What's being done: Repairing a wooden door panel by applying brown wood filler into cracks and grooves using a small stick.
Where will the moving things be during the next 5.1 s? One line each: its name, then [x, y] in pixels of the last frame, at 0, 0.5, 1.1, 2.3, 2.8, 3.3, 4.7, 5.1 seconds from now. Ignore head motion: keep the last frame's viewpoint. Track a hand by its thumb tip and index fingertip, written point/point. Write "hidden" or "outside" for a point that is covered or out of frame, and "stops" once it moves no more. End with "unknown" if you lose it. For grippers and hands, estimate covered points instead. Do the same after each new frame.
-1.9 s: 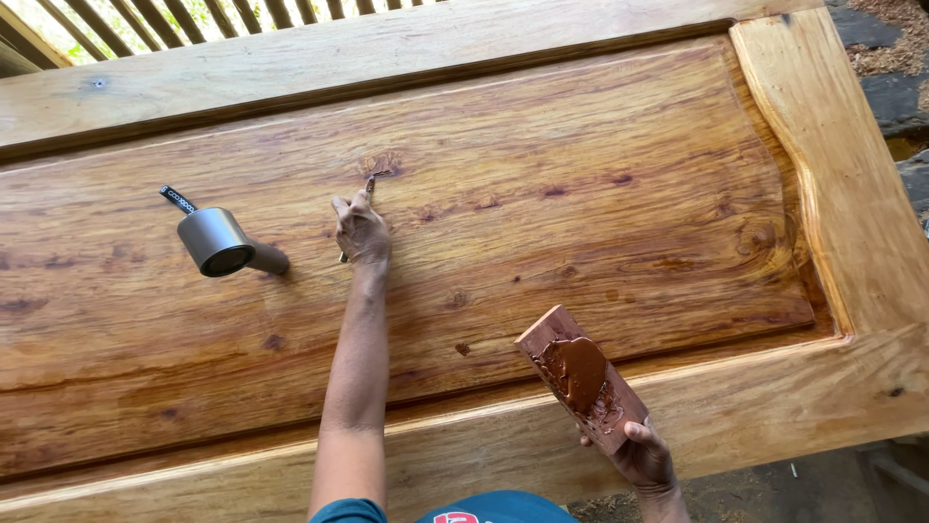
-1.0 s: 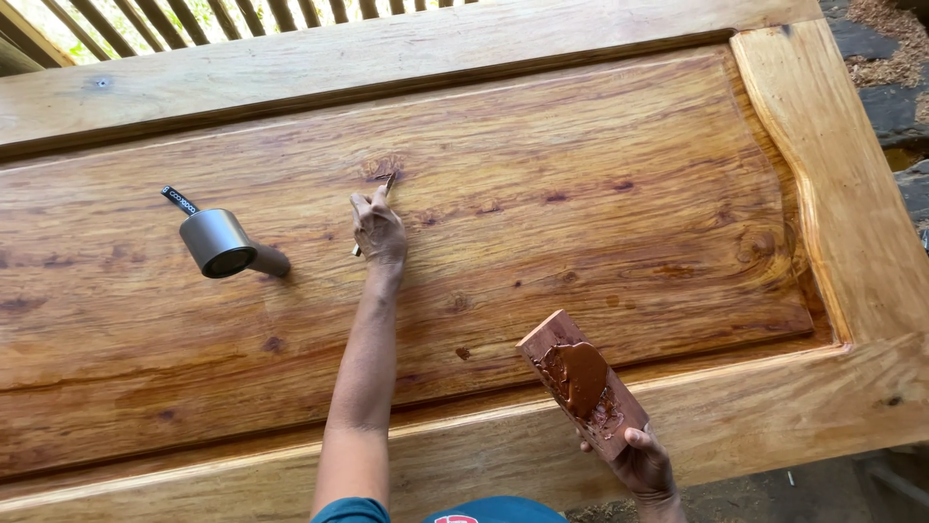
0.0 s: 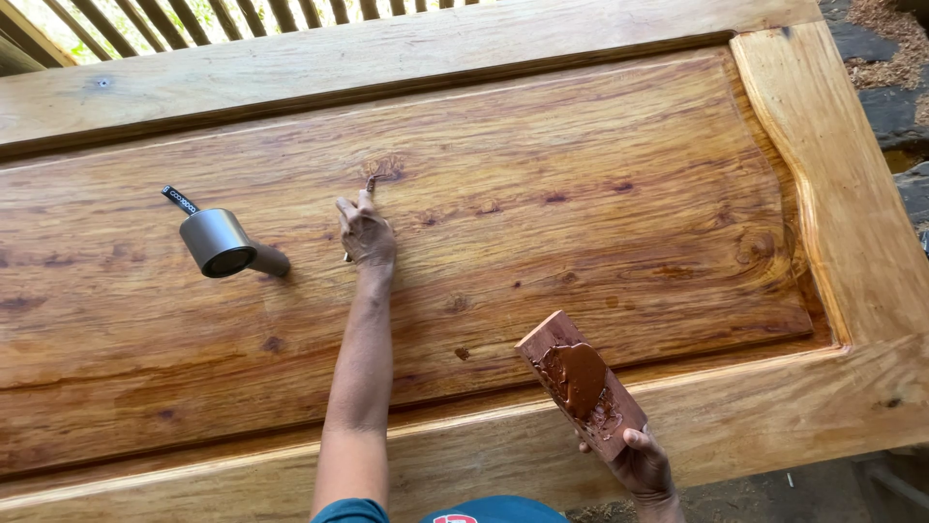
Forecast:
small thin applicator stick: [369, 192] [382, 187] [406, 216] [510, 339] [484, 370] [361, 231] [361, 195] [375, 195]
wooden block with brown filler: [581, 384] [581, 382] [569, 354] [573, 311] [577, 301] [608, 352] [605, 363] [604, 363]
left hand: [375, 208]/[365, 194] [377, 198]/[378, 191] [401, 236]/[402, 217] [495, 347]/[505, 335] [471, 366]/[462, 356] [359, 241]/[357, 228] [360, 207]/[357, 200] [372, 206]/[372, 201]
right hand: [622, 437]/[602, 384] [623, 435]/[603, 383] [606, 402]/[595, 359] [605, 360]/[590, 329] [610, 357]/[591, 322] [637, 412]/[621, 359] [636, 419]/[623, 368] [634, 420]/[624, 366]

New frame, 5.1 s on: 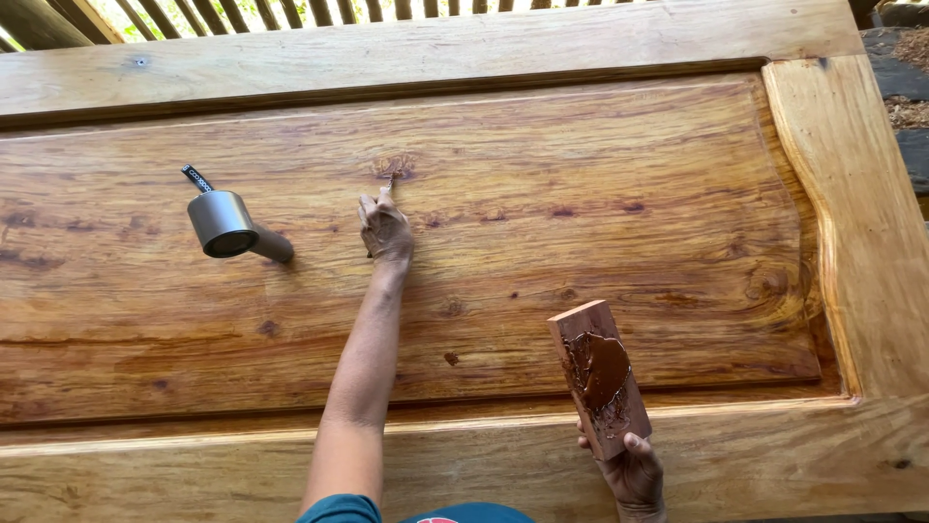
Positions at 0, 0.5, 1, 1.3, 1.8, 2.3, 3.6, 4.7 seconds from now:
small thin applicator stick: [389, 189] [400, 181] [397, 184] [378, 188] [373, 184] [391, 182] [366, 186] [390, 183]
left hand: [386, 200]/[386, 194] [396, 189]/[397, 184] [393, 191]/[397, 192] [381, 199]/[374, 188] [368, 193]/[372, 200] [384, 188]/[386, 195] [359, 193]/[360, 193] [381, 190]/[384, 190]

